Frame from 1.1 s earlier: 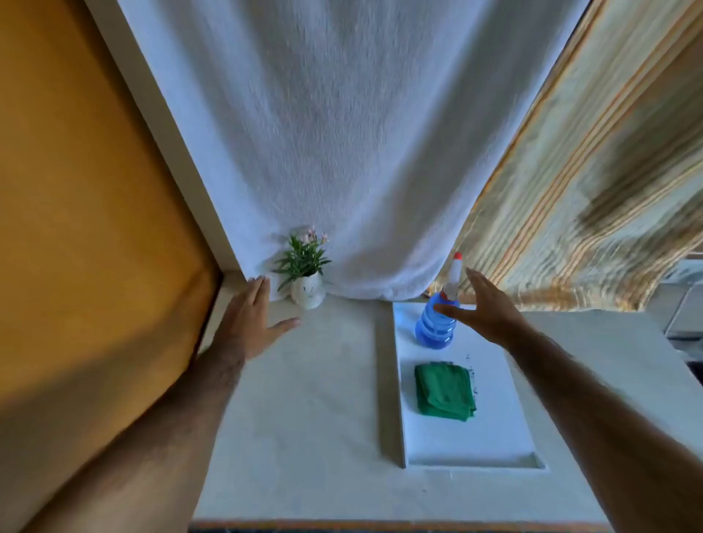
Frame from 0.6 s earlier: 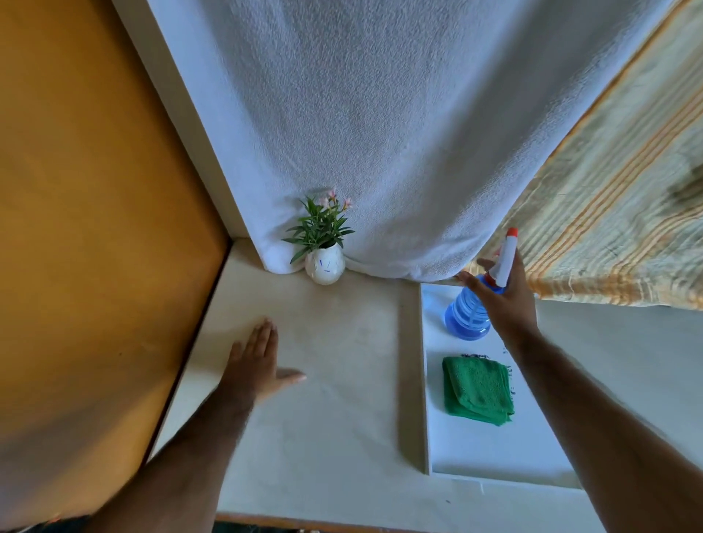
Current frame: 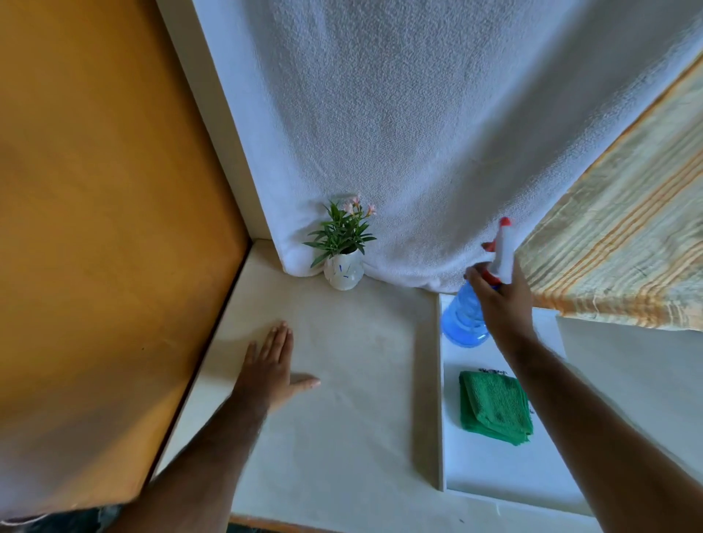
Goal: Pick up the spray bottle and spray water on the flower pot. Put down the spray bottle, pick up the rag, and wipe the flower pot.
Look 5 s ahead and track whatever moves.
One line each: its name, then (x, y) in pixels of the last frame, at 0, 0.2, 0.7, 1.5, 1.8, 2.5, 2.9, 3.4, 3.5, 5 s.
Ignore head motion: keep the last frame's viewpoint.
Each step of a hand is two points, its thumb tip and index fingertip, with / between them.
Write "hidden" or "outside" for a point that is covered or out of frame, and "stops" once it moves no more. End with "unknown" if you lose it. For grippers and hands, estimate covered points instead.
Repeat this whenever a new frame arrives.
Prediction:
blue spray bottle: (477, 301) (433, 307) (385, 355) (383, 352) (382, 352) (411, 323) (499, 304) (500, 314) (501, 314) (503, 309)
folded green rag: (495, 407) (495, 407) (495, 407) (495, 407) (495, 407) (495, 407) (495, 407) (495, 407) (495, 407) (350, 280)
left hand: (321, 379)/(287, 326) (316, 379)/(286, 327) (316, 383)/(288, 342) (316, 382)/(288, 339) (316, 382)/(287, 340) (316, 376)/(285, 344) (318, 376)/(288, 343) (316, 377)/(287, 338) stops
right hand: (471, 273)/(481, 251) (427, 277)/(432, 261) (360, 312)/(359, 312) (350, 297)/(360, 312) (345, 296)/(359, 312) (406, 277)/(406, 272) (496, 261)/(515, 256) (486, 275)/(521, 268) (487, 286)/(541, 267) (366, 301)/(352, 269)

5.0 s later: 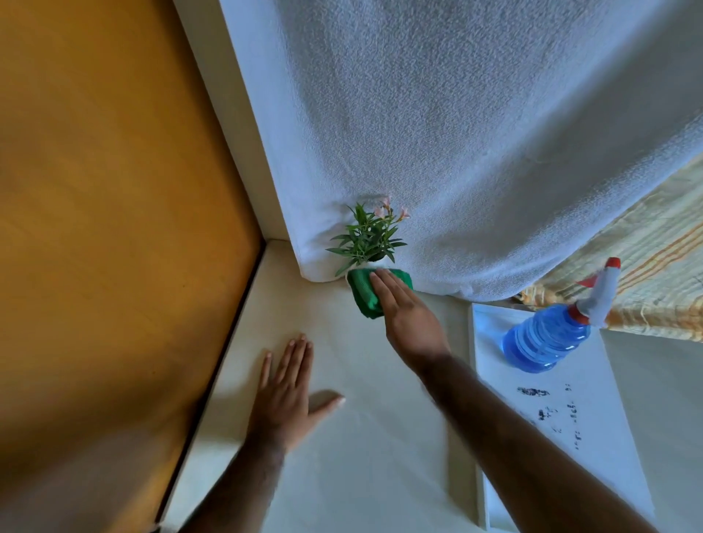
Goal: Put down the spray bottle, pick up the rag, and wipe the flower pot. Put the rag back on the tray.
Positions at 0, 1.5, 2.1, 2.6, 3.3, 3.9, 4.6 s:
folded green rag: (378, 290) (356, 290) (361, 291) (376, 297) (383, 284) (431, 332) (543, 424)
right hand: (395, 313)/(380, 278) (372, 302)/(353, 288) (378, 302)/(358, 287) (397, 317)/(380, 288) (403, 309)/(393, 270) (457, 357)/(437, 312) (514, 449)/(536, 402)

